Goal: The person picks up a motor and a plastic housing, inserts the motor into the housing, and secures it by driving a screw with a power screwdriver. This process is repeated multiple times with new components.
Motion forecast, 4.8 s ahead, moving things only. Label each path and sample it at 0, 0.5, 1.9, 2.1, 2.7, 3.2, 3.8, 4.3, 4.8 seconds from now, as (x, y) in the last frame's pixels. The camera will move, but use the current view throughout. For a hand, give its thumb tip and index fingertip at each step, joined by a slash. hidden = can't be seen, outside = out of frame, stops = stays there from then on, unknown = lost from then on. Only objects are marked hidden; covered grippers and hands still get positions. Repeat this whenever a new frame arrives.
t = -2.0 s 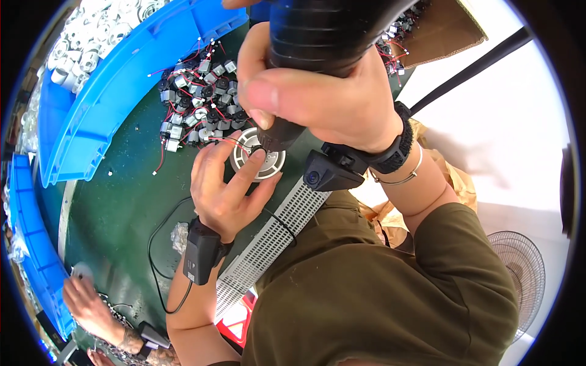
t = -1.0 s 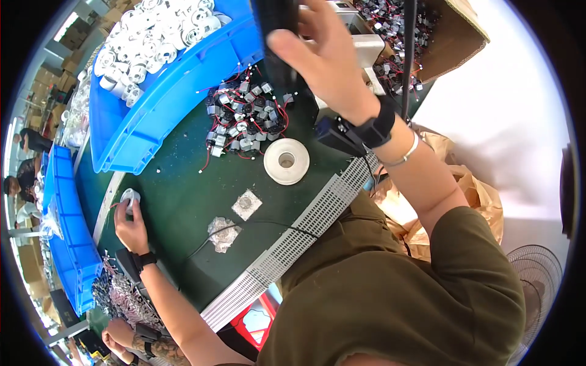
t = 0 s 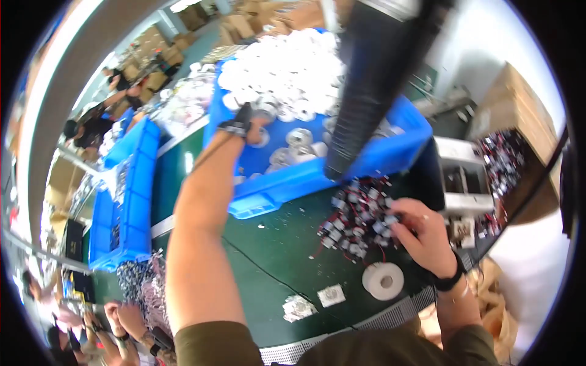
black power screwdriver: (375, 73) (375, 73) (375, 73) (375, 73) (337, 79) (482, 200) (478, 204) (477, 209) (457, 227)
white round plastic housing: (263, 117) (242, 120) (377, 281) (378, 279) (381, 282) (376, 278) (370, 279) (371, 280) (376, 279)
small wired motor: (392, 218) (420, 241) hidden hidden (382, 282) (376, 278) (369, 280) (370, 281) (377, 279)
left hand: (255, 137)/(265, 127) (248, 147)/(236, 114) (372, 295)/(384, 260) (374, 297)/(385, 256) (374, 296)/(382, 285) (365, 291)/(376, 281) (361, 294)/(371, 282) (362, 294)/(372, 282) (371, 293)/(378, 282)
right hand: (397, 225)/(394, 215) (421, 253)/(422, 240) (394, 288)/(384, 286) (397, 287)/(389, 284) (355, 160)/(361, 82) (538, 254)/(537, 202) (500, 217)/(511, 178) (491, 228)/(511, 193) (483, 259)/(500, 192)

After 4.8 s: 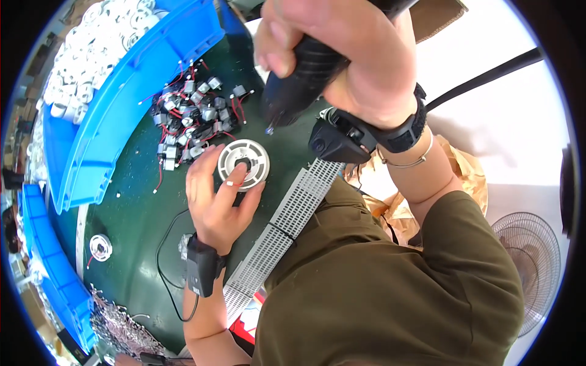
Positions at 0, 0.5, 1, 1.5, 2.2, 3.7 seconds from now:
black power screwdriver: (316, 59) (284, 75) (267, 67) (268, 67) (269, 69) (274, 67)
white round plastic housing: (244, 165) (245, 166) (245, 167) (243, 168) (239, 169) (208, 184)
small wired motor: (244, 165) (246, 164) (246, 166) (244, 167) (241, 167) (209, 182)
left hand: (253, 184)/(242, 167) (210, 168)/(207, 154) (238, 164)/(226, 157) (237, 164)/(224, 160) (247, 162)/(232, 157) (196, 148)/(194, 140)
right hand: outside (163, 75)/outside (174, 67)/outside (161, 87)/(160, 7) (170, 102)/(168, 26) (171, 121)/(156, 44)

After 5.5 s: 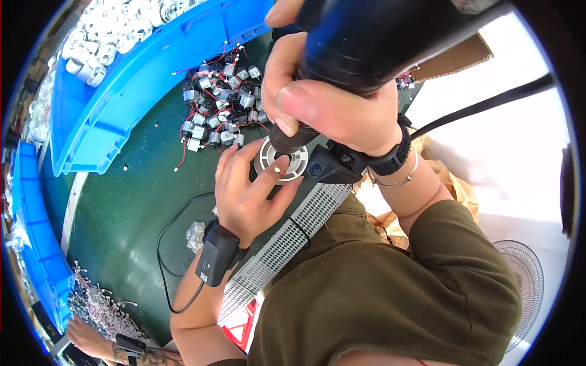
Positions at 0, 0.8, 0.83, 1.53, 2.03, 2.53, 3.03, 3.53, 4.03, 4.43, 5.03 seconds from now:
black power screwdriver: (357, 50) (307, 20) (307, 20) outside outside outside outside outside (173, 13) (367, 45) (399, 52)
white round plastic housing: (281, 159) (96, 212) (96, 212) (96, 212) (96, 212) (96, 212) (96, 212) hidden hidden hidden hidden
small wired motor: (282, 158) (175, 181) (170, 183) (86, 208) hidden hidden hidden hidden hidden hidden hidden
white round plastic housing: hidden hidden hidden hidden hidden (248, 122) (317, 155) (300, 162) (319, 159) (303, 148) (299, 151)
small wired motor: hidden hidden hidden (263, 110) (278, 116) (302, 93) (289, 154) (278, 160) (291, 155) (272, 158) (266, 163)
left hand: (292, 181)/(282, 161) (73, 206)/(56, 211) (93, 191)/(75, 192) (163, 107)/(157, 98) (150, 28)/(156, 8) (231, 178)/(206, 112) (295, 186)/(264, 128) (288, 174)/(263, 131) (293, 186)/(285, 154) (276, 182)/(274, 156) (269, 186)/(271, 158)
right hand: (282, 88)/(266, 14) (262, 18)/outside (258, 20)/outside (245, 133)/(244, 111) (277, 133)/(266, 110) (310, 111)/(302, 78) (301, 161)/(292, 140) (287, 166)/(285, 158) unknown

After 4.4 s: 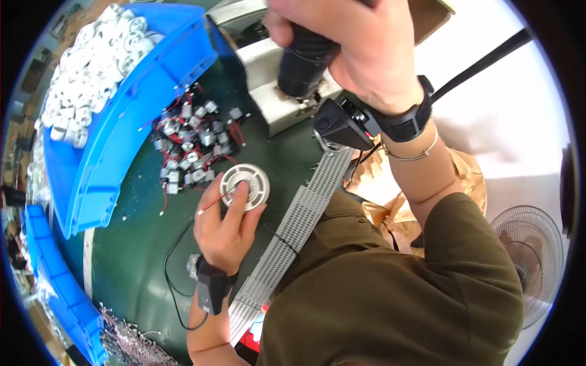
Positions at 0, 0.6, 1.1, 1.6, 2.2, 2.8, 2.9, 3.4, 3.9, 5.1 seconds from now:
black power screwdriver: (309, 46) (349, 41) (381, 42) (303, 73) (317, 36) (292, 73) (311, 40) (257, 11) (141, 40) (141, 40)
white round plastic housing: (244, 187) (242, 191) (241, 190) (249, 188) (248, 183) (255, 183) (247, 190) (101, 265) (115, 279) (115, 279)
left hand: (254, 206)/(243, 185) (249, 210)/(240, 188) (252, 207)/(240, 188) (261, 205)/(249, 185) (268, 199)/(251, 182) (276, 191)/(258, 176) (268, 195)/(246, 180) (106, 252)/(86, 253) (152, 182)/(150, 180) (91, 145)/(100, 133)
right hand: outside (325, 30)/outside (340, 56)/(335, 50) (221, 141)/(204, 90) (211, 150)/(199, 73) (232, 161)/(217, 85) (247, 115)/(224, 35) (203, 75)/(197, 33) (182, 170)/(150, 117) (241, 145)/(226, 119)

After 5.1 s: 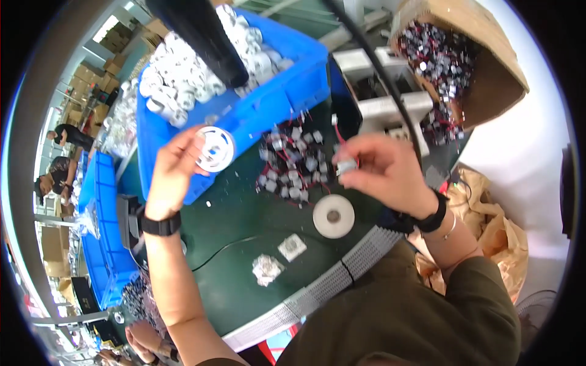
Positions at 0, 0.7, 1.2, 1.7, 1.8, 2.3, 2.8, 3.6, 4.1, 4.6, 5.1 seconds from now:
black power screwdriver: (201, 35) (201, 35) (201, 35) (214, 77) (282, 92) (416, 110) (415, 122) (352, 158) (354, 161) (357, 170) (358, 158)
white round plastic housing: (213, 149) (332, 217) (331, 212) (335, 212) (329, 213) (322, 214) (323, 216) (330, 215) (331, 215) (332, 214) (318, 213)
small wired motor: (347, 166) (337, 212) (331, 211) (335, 211) (328, 212) (321, 214) (321, 216) (330, 213) (331, 212) (332, 213) (317, 211)
left hand: (201, 136)/(209, 128) (338, 228)/(325, 198) (333, 234)/(309, 201) (332, 229)/(332, 213) (330, 230)/(330, 213) (319, 231)/(321, 214) (320, 232)/(320, 215) (331, 228)/(331, 213) (331, 229)/(331, 212) (334, 230)/(333, 212) (319, 223)/(306, 209)
right hand: (342, 183)/(336, 159) (341, 222)/(332, 209) (319, 201)/(316, 172) (150, 53)/(172, 41) (354, 2)/(296, 12) (431, 78)/(433, 71) (430, 96)/(430, 74) (345, 172)/(347, 148) (351, 179)/(339, 121) (323, 182)/(345, 171) (336, 179)/(335, 127)

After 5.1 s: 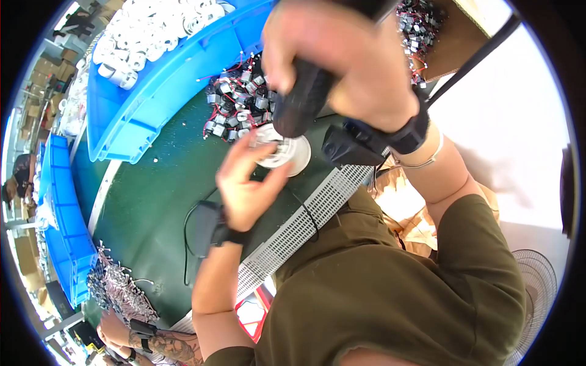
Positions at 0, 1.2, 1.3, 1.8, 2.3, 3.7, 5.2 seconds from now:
black power screwdriver: (316, 69) outside outside outside outside outside (407, 55)
white round plastic housing: (273, 146) (127, 216) stops
small wired motor: (272, 145) (126, 217) stops
white round plastic housing: hidden hidden hidden hidden (137, 31) (289, 151) hidden
small wired motor: hidden (271, 100) (271, 106) (289, 126) (299, 134) (290, 150) hidden
left hand: (276, 164)/(260, 146) (242, 96)/(244, 88) (238, 107)/(239, 93) (187, 11)/outside (141, 42)/(136, 23) (287, 185)/(258, 155) unknown
right hand: (286, 4)/outside (246, 108)/(243, 74) (251, 114)/(243, 88) (275, 133)/(264, 109) (298, 143)/(291, 122) (276, 96)/(273, 55) (397, 30)/outside

